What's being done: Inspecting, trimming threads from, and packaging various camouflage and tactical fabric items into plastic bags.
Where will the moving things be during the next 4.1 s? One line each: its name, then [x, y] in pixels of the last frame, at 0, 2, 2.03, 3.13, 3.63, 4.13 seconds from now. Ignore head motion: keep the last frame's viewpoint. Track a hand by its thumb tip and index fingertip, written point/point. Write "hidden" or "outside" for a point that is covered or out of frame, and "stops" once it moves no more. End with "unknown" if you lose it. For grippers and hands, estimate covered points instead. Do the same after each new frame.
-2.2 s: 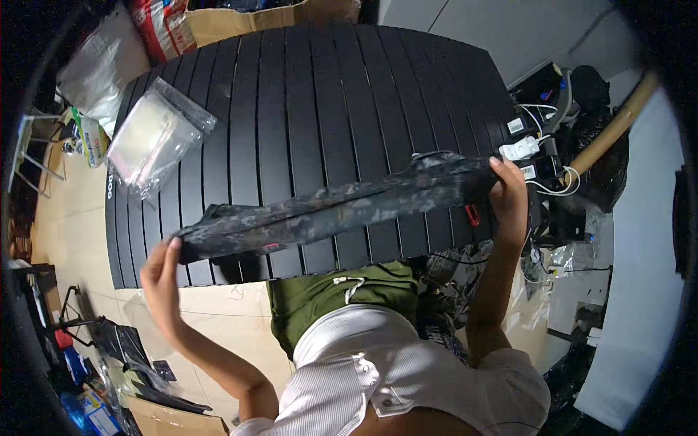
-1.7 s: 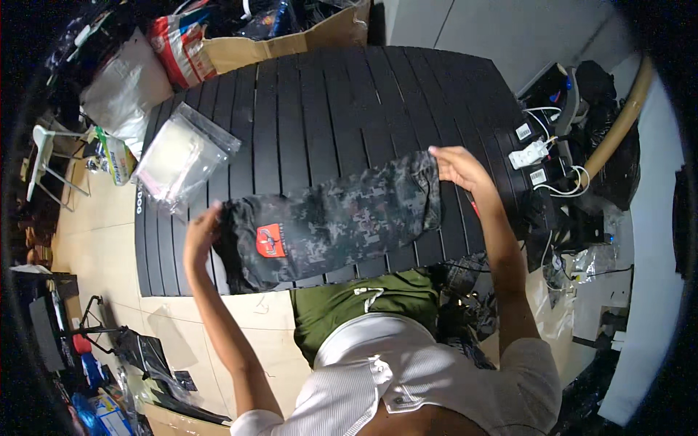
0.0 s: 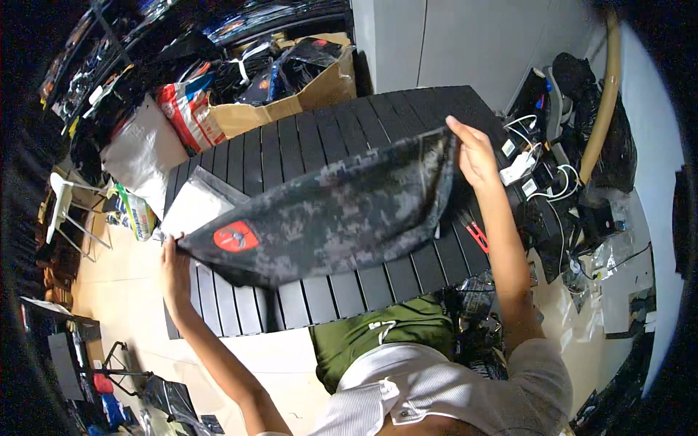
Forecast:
camouflage police fabric: [327, 216] [340, 260] [341, 259] [313, 220] [313, 228] [306, 208]
red thread snips: [476, 233] [459, 227] [462, 229] [470, 232] stops
left hand: [166, 239]/[172, 232] [267, 296]/[252, 286] [262, 295]/[250, 285] [175, 261]/[168, 247] [153, 281]/[141, 264] [171, 244]/[160, 218]
right hand: [453, 123]/[444, 125] [466, 219]/[465, 208] [466, 213]/[465, 202] [444, 152]/[435, 139] [467, 156]/[457, 124] [455, 124]/[447, 106]

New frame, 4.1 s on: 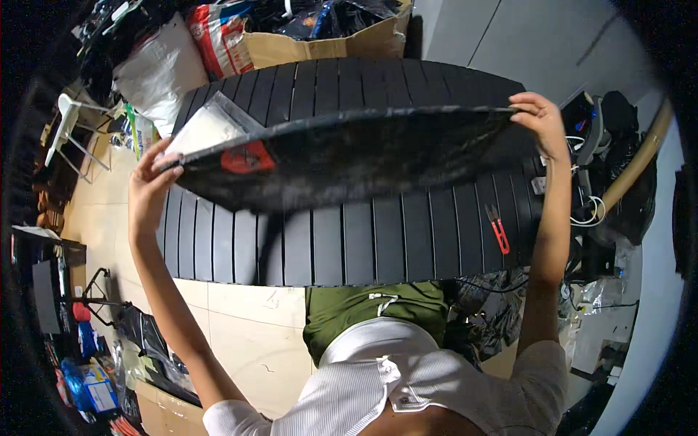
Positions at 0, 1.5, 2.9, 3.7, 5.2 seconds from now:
camouflage police fabric: [344, 158] [367, 195] [362, 192] [356, 174] [358, 214]
left hand: [175, 171]/[168, 140] [247, 188]/[238, 174] [375, 191]/[377, 181] [302, 168]/[326, 160] [272, 232]/[266, 215]
right hand: [515, 118]/[512, 98] [469, 156]/[472, 146] [462, 181]/[477, 181] [471, 188]/[451, 171] [470, 192]/[463, 184]

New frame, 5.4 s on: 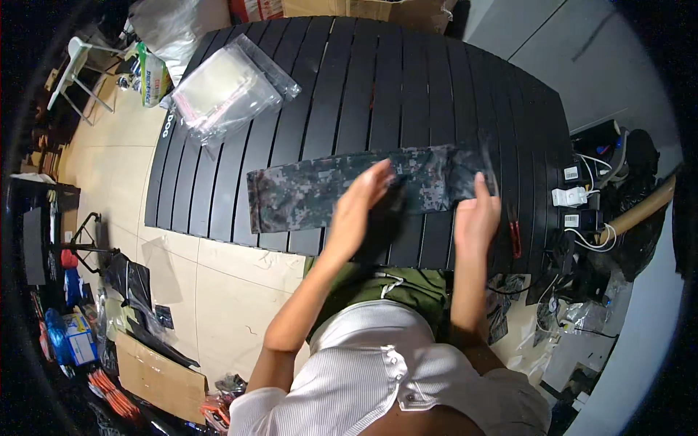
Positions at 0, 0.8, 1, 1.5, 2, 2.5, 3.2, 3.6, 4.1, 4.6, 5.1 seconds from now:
camouflage police fabric: [365, 183] [325, 192] [322, 193] [324, 189] [327, 199] [336, 220] [340, 202] [341, 213] [344, 180] stops
left hand: [365, 174]/[382, 165] [276, 187]/[281, 184] [265, 195]/[257, 181] [307, 191]/[298, 172] [345, 274]/[358, 259] [332, 288]/[336, 272] [302, 180]/[297, 174] [311, 197]/[307, 184] [325, 207]/[318, 189] [327, 224]/[324, 212] [327, 203]/[307, 187]
right hand: [477, 180]/[476, 168] [442, 206]/[452, 174] [438, 206]/[447, 175] [369, 206]/[364, 179] [384, 274]/[371, 239] [384, 271]/[379, 261] [351, 164]/[348, 154] [350, 194]/[344, 169] [384, 187]/[370, 166] [384, 215]/[382, 205] [374, 187]/[391, 168]

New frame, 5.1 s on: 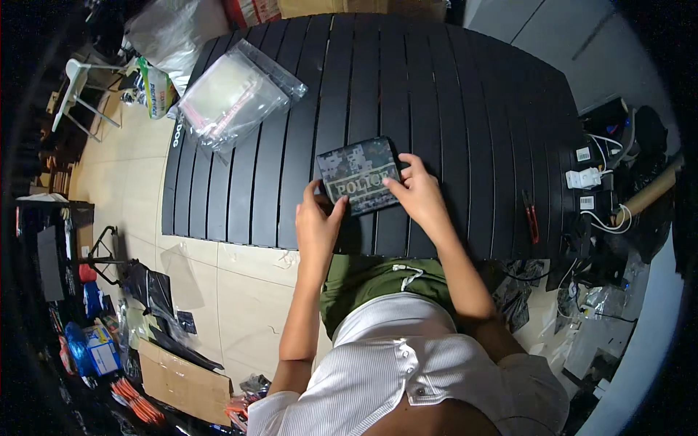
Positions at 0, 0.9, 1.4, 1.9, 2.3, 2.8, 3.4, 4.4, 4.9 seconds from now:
camouflage police fabric: [360, 177] [412, 187] [457, 204] [445, 208] [444, 206] [440, 210] [442, 211] [437, 216] [437, 216]
clear plastic bag: hidden hidden hidden hidden hidden hidden hidden [363, 138] [391, 137]
clear plastic bag: hidden hidden hidden hidden hidden hidden hidden [329, 165] [299, 186]
left hand: [341, 199]/[321, 184] [372, 201]/[378, 177] [413, 216]/[417, 179] [414, 221]/[404, 192] [419, 225]/[422, 196] [360, 183]/[353, 161] [250, 118]/[234, 103] [311, 173]/[302, 162] [276, 188]/[266, 178]
right hand: [388, 180]/[403, 159] [432, 202]/[434, 165] [481, 236]/[489, 188] [471, 220]/[493, 184] [456, 212]/[461, 183] [441, 222]/[457, 187] [460, 210]/[477, 176] [384, 175]/[384, 147] [415, 152]/[404, 145]

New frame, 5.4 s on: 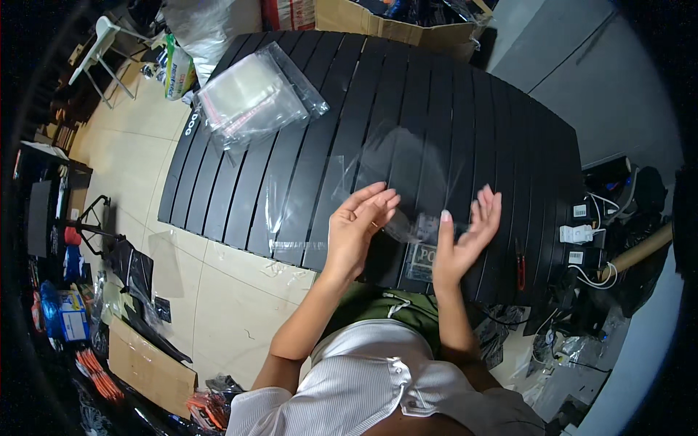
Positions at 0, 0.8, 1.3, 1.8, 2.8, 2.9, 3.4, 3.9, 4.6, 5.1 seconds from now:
clear plastic bag: [401, 183] [390, 195] [370, 223] [388, 239] [392, 235] [389, 235] [390, 238] [400, 238] [392, 242] [398, 203]
left hand: [378, 201]/[382, 187] [380, 214]/[377, 197] [377, 216]/[374, 202] [382, 212]/[353, 176] [366, 198]/[365, 197] [364, 198]/[363, 197] [366, 200]/[365, 200] [375, 219]/[375, 190] [417, 201]/[414, 200] [403, 176]/[408, 163]
right hand: [443, 213]/[480, 189] [433, 208]/[442, 184] [427, 235]/[438, 203] [422, 227]/[413, 216] [448, 205]/[435, 205] [457, 201]/[440, 202] [443, 204]/[434, 210] [454, 188]/[444, 195] [417, 235]/[418, 225] [406, 232]/[400, 222]

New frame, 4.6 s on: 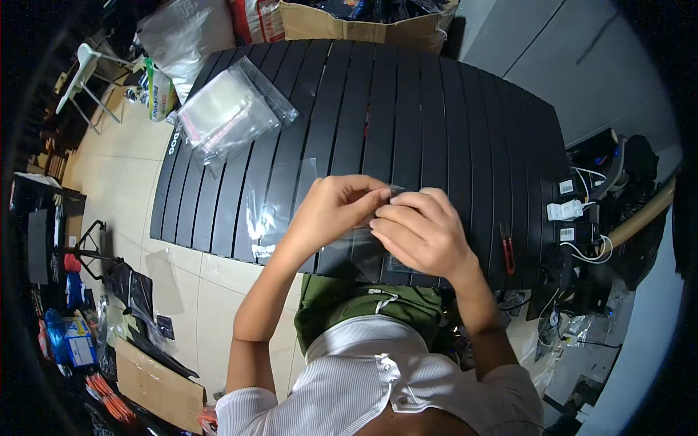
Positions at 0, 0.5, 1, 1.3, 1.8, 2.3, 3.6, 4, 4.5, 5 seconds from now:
camouflage police fabric: [404, 266] [404, 266] [404, 266] [404, 266] [429, 235] [434, 248] [459, 276] [442, 282] [429, 287] [426, 259]
clear plastic bag: [365, 238] [370, 200] [304, 103] [376, 128] [388, 132] [389, 135] [371, 220] [370, 214] [369, 207] [375, 207]
left hand: [383, 194]/[383, 194] [368, 172]/[371, 159] [291, 113]/[291, 101] [383, 181]/[391, 167] [408, 221]/[403, 202] [363, 168]/[383, 146] [370, 255]/[371, 244] [378, 246]/[375, 231] [382, 239]/[385, 218] [382, 248]/[391, 225]
right hand: [387, 228]/[384, 217] [379, 227]/[373, 218] [478, 264]/[472, 255] [439, 292]/[425, 284] [444, 256]/[440, 255] [456, 257]/[452, 241] [478, 275]/[466, 267] [458, 280]/[453, 272] [444, 282]/[439, 268] [443, 253]/[436, 245]

